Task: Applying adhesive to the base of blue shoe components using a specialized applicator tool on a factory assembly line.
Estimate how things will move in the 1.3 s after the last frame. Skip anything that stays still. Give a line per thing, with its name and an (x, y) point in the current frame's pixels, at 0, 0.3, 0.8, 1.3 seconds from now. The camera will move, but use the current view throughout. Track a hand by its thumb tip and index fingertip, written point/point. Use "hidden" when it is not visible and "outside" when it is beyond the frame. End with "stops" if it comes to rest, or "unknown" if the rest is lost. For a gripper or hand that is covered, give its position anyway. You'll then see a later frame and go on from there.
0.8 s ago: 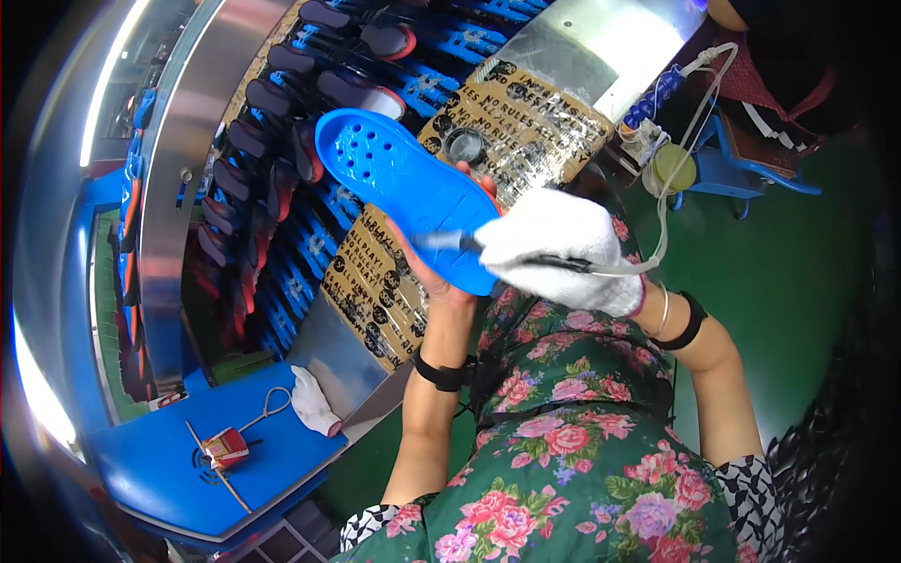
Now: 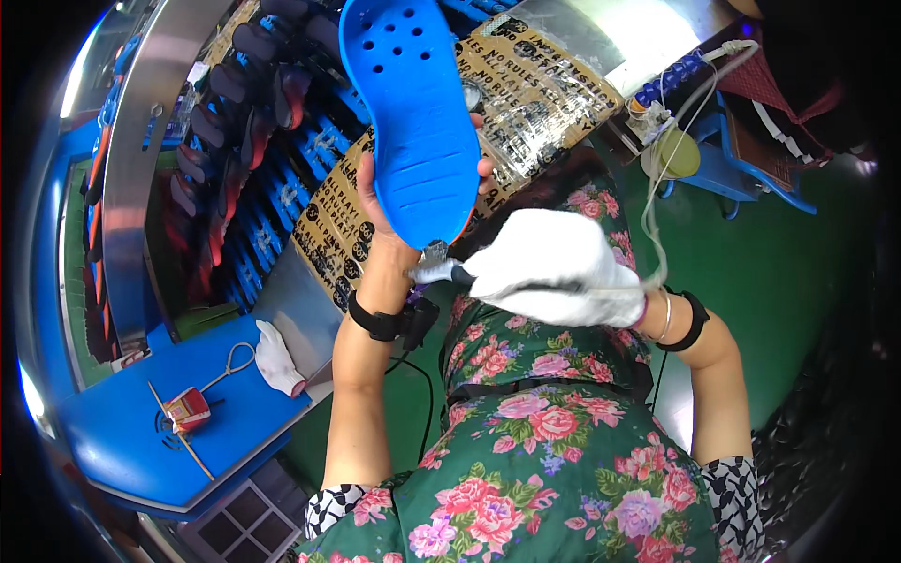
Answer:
blue shoe sole: (417, 120) (452, 110) (465, 112) (270, 139)
glue applicator brush with hose: (500, 281) (492, 245) (523, 196) (572, 108)
left hand: (351, 154)/(453, 105) (367, 130)/(480, 98) (400, 126)/(475, 112) (204, 256)/(318, 108)
right hand: (497, 298)/(489, 289) (509, 276)/(486, 267) (524, 213)/(526, 201) (599, 124)/(595, 102)

